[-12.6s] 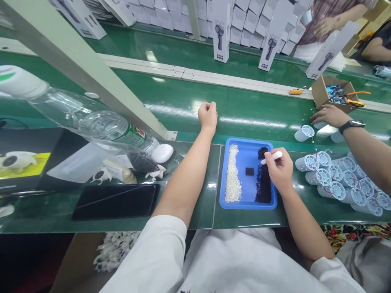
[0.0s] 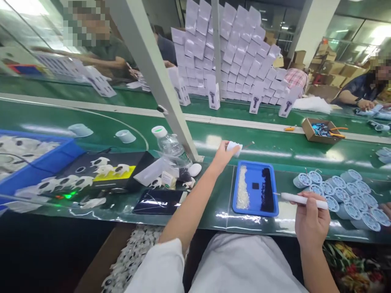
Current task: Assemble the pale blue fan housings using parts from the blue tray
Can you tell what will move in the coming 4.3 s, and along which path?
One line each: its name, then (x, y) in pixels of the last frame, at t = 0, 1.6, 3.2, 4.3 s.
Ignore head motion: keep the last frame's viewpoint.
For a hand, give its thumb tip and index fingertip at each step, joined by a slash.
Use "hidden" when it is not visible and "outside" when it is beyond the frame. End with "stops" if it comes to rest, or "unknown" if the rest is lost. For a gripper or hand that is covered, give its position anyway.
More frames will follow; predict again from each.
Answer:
white pen-shaped screwdriver: (304, 200) (240, 212) (263, 188) (263, 189)
pale blue fan housing: (233, 148) (240, 175) (248, 140) (248, 140)
pale blue fan housing: (125, 136) (125, 136) hidden (206, 193)
left hand: (238, 148)/(234, 145) (226, 191)/(221, 182) (216, 147)/(211, 140) (210, 174)/(205, 176)
right hand: (309, 196)/(303, 196) (238, 213)/(226, 221) (261, 186)/(261, 188) (260, 188)/(260, 189)

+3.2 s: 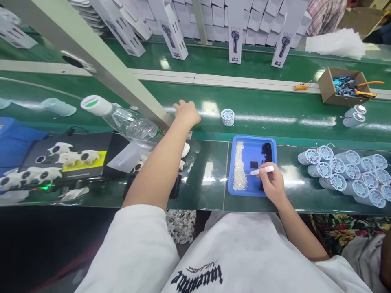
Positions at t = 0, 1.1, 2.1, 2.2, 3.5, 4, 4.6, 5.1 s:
white pen-shaped screwdriver: (262, 170) (261, 171) (274, 153) (273, 153) (252, 177) (229, 196) (236, 192) (253, 195)
pale blue fan housing: hidden (200, 168) (197, 170) (197, 170) (203, 162) (201, 175) (226, 162) (233, 115)
left hand: (206, 118)/(198, 109) (192, 163)/(190, 162) (188, 164)/(194, 163) (188, 164)/(194, 163) (207, 164)/(209, 165) (193, 168)/(196, 185) (224, 170)/(217, 163) (232, 128)/(229, 115)
right hand: (260, 168)/(259, 169) (259, 170)/(259, 170) (270, 151)/(271, 153) (270, 151)/(271, 153) (253, 182)/(253, 176) (228, 199)/(225, 201) (232, 200)/(225, 199) (250, 199)/(244, 204)

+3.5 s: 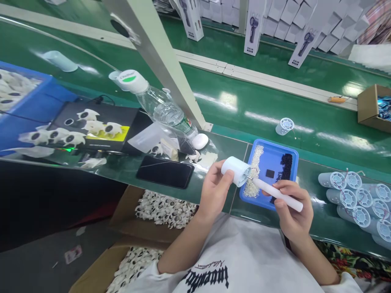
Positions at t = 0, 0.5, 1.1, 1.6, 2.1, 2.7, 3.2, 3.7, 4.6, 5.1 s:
white pen-shaped screwdriver: (277, 194) (245, 207) (255, 206) (269, 210) (284, 198) (278, 184) (277, 189) (295, 186) (290, 182) (291, 183)
pale blue fan housing: (236, 171) (238, 187) (295, 192) (272, 122) (276, 124) stops
pale blue fan housing: (206, 105) (206, 105) (206, 105) (206, 105) (223, 125) (240, 143) (221, 161) (218, 171) (223, 173) (224, 172)
left hand: (233, 169)/(230, 168) (222, 173)/(216, 189) (256, 185)/(245, 172) (255, 131)/(256, 117) (219, 100)/(215, 99) (233, 140)/(243, 140) (225, 170)/(227, 164) (218, 173)/(220, 167) (224, 174)/(221, 165) (226, 173)/(221, 165)
right hand: (276, 199)/(279, 194) (244, 210)/(239, 210) (251, 215)/(242, 210) (266, 215)/(257, 217) (284, 199)/(284, 197) (278, 184)/(275, 181) (274, 184)/(273, 185) (294, 185)/(292, 183) (287, 181)/(286, 180) (288, 182)/(288, 181)

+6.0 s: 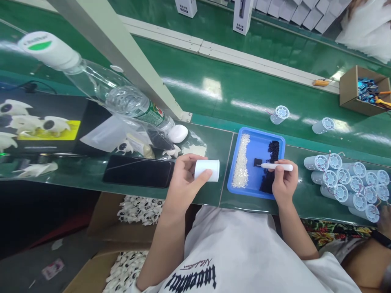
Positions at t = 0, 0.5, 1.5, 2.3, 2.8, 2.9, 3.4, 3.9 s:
white pen-shaped screwdriver: (277, 166) (272, 166) (275, 168) (273, 167) (259, 184) (257, 184) (241, 183) (241, 227)
pale blue fan housing: (207, 170) (207, 172) (210, 174) (209, 175) (213, 172) (214, 172) (209, 168) (218, 217)
left hand: (210, 170)/(198, 160) (209, 169)/(194, 165) (208, 169)/(205, 171) (208, 168)/(203, 172) (208, 165)/(207, 170) (208, 165)/(209, 169) (210, 163)/(207, 169) (189, 216)/(199, 220)
right hand: (278, 165)/(277, 163) (269, 167)/(269, 163) (276, 171)/(276, 167) (271, 166)/(271, 164) (263, 191)/(262, 183) (258, 191)/(258, 183) (241, 189)/(238, 184) (232, 240)/(223, 239)

